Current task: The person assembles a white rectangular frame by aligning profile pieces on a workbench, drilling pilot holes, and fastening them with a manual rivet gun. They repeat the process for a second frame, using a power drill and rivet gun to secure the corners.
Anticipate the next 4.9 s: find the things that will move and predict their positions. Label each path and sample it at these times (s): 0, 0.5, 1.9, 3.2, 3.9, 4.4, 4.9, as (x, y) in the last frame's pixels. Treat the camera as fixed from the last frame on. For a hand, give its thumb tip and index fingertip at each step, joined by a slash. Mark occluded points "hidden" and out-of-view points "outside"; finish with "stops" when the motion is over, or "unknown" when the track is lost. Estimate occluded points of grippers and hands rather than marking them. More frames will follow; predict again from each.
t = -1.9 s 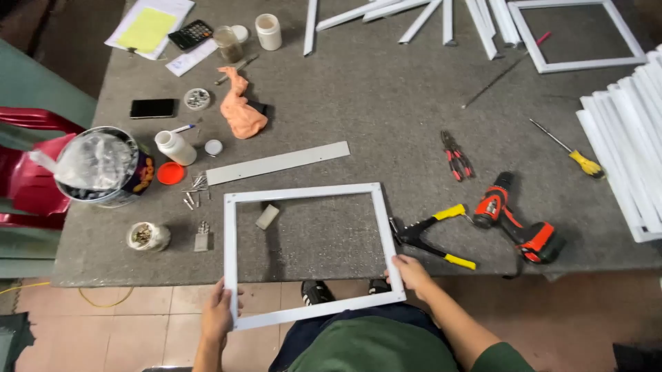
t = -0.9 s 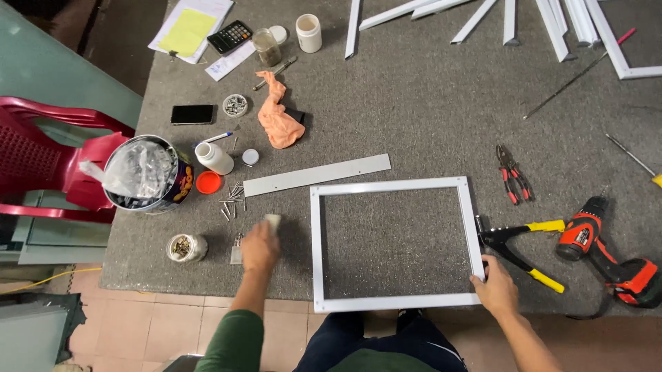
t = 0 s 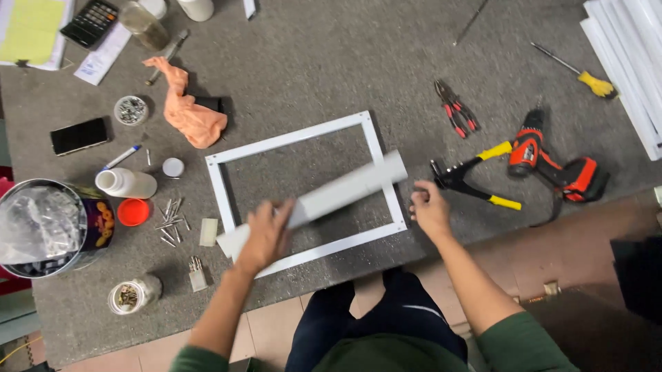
flat light grey strip with two holes: (312, 206) (320, 244) (321, 243) (321, 242) (314, 242) (315, 246) (322, 240)
orange and black cordless drill: (548, 165) (548, 165) (548, 165) (548, 165) (548, 165) (548, 165) (555, 153)
left hand: (288, 231)/(294, 200) (299, 260)/(305, 235) (291, 263)/(308, 238) (236, 273)/(235, 271) (349, 243)/(353, 230) (351, 242)/(356, 233) (353, 240)/(356, 230)
right hand: (415, 195)/(416, 186) (409, 223)/(407, 218) (403, 225)/(402, 210) (379, 235)/(369, 215) (379, 235)/(367, 216) (445, 189)/(449, 168) (545, 166)/(553, 149)

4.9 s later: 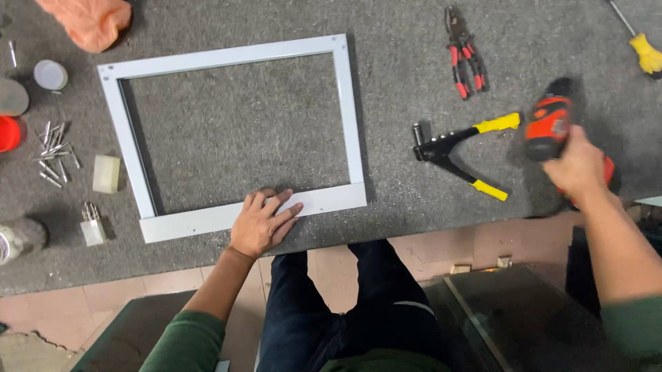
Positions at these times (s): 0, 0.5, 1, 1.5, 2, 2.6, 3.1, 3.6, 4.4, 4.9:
flat light grey strip with two holes: (254, 213) (250, 212) (252, 210) (252, 210) (255, 209) (266, 205) (271, 198) (279, 196) (232, 129) (217, 112)
orange and black cordless drill: (564, 145) (432, 272) (364, 263) (362, 253) (365, 247) (265, 251) (180, 245) (177, 251) (255, 221) (245, 245)
left hand: (295, 217)/(300, 206) (290, 216)/(293, 205) (289, 214)/(292, 206) (289, 213)/(292, 205) (291, 213)/(293, 204) (286, 212)/(289, 199) (279, 204)/(284, 193) (286, 195)/(291, 189) (262, 194)/(246, 163) (184, 254)/(153, 233)
right hand: (547, 158)/(563, 138) (408, 278)/(427, 296) (345, 267)/(360, 297) (346, 253)/(356, 265) (340, 245)/(354, 252) (261, 262)/(277, 270) (192, 257)/(195, 268) (171, 263)/(203, 244) (263, 247)/(264, 240) (246, 263)/(253, 264)

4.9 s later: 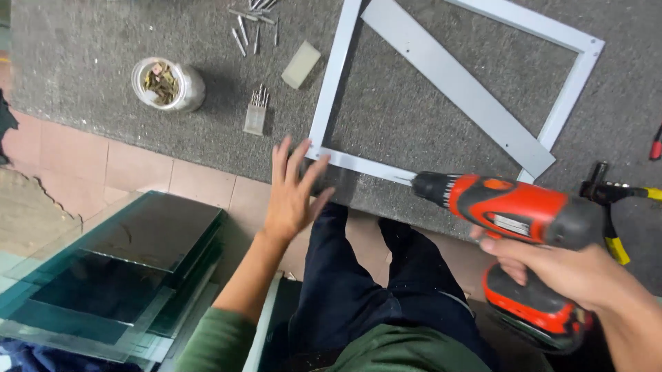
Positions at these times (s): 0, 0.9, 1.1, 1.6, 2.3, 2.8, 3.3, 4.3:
orange and black cordless drill: (517, 229) (447, 163) (438, 152) (435, 151) (474, 206) (456, 196) (457, 197) (449, 191)
left hand: (337, 191)/(333, 160) (355, 165)/(334, 148) stops
right hand: (481, 243)/(491, 247) (423, 190)/(455, 199) (427, 182)/(446, 180) (418, 182)/(435, 178) (456, 228)/(460, 226) (436, 214)/(434, 213) (438, 221)/(444, 220) (432, 216)/(439, 219)

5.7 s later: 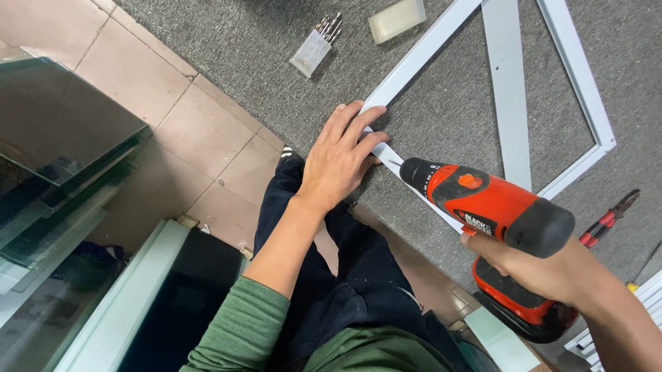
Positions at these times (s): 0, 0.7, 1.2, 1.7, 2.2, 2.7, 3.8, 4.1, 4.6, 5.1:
white rectangular frame: (486, 103) (486, 100) (489, 97) (491, 95) (489, 94) (486, 124) stops
orange and black cordless drill: (501, 225) (494, 226) (491, 227) (489, 226) (476, 228) (574, 297) (524, 326) (524, 328) (538, 319) (527, 320)
left hand: (370, 153)/(384, 136) (373, 151)/(384, 135) (375, 149)/(385, 134) (375, 149)/(385, 134) (374, 148)/(386, 134) (376, 290)/(359, 271) (452, 224)/(446, 207) (453, 224)/(448, 207) (448, 221)/(445, 206) (444, 219)/(443, 206)
right hand: (467, 238)/(488, 246) (457, 238)/(493, 258) (450, 238)/(480, 253) (447, 237)/(473, 252) (438, 239)/(471, 254) (528, 289)/(515, 278) (504, 323)/(498, 315) (506, 324)/(499, 316) (506, 307)/(518, 347) (500, 311)/(506, 345)

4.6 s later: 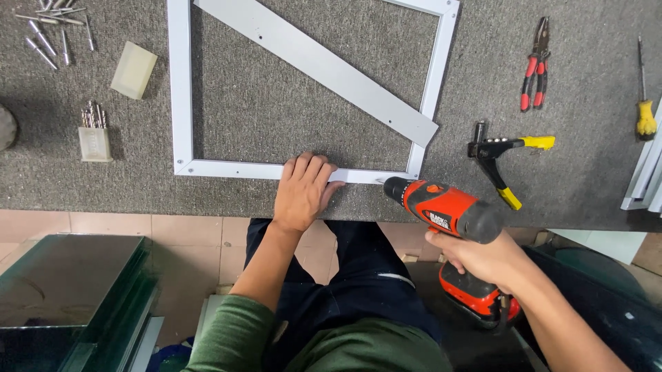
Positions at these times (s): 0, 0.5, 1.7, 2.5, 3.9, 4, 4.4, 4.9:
orange and black cordless drill: (455, 227) (447, 235) (435, 240) (434, 242) (431, 243) (430, 244) (432, 240) (439, 246)
right hand: (423, 232)/(446, 266) (420, 239)/(437, 269) (415, 242)/(428, 275) (414, 244)/(428, 253) (409, 244)/(423, 268) (411, 246)/(425, 264) (411, 243)/(432, 264) (418, 240)/(441, 271)

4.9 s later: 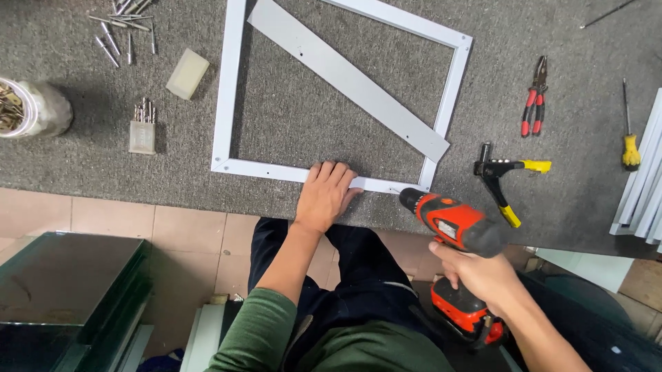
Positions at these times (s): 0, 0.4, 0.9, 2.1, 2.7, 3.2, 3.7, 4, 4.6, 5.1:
orange and black cordless drill: (458, 244) (537, 262) (585, 225) hidden (649, 225) stops
black rivet gun with yellow handles: (500, 178) (500, 178) (500, 178) (511, 207) (354, 229) (335, 251) (345, 220) (339, 208) (315, 206) (315, 245)
thin metal rivet pin: hidden hidden hidden (124, 48) (142, 20) hidden outside outside stops
silver blind rivet: hidden hidden hidden hidden hidden hidden hidden (155, 46) (175, 63) hidden
left hand: (362, 187)/(349, 179) (398, 298)/(391, 278) (268, 224)/(261, 183) (148, 57)/(133, 54) (160, 45)/(158, 42) unknown
right hand: (433, 243)/(455, 271) (501, 252)/(514, 275) (554, 229)/(572, 216) (516, 207)/(507, 188) (372, 236)/(355, 204) (366, 278)/(342, 208) (366, 219)/(344, 198) (358, 214)/(342, 185) (338, 219)/(308, 184) (347, 271)/(308, 205)

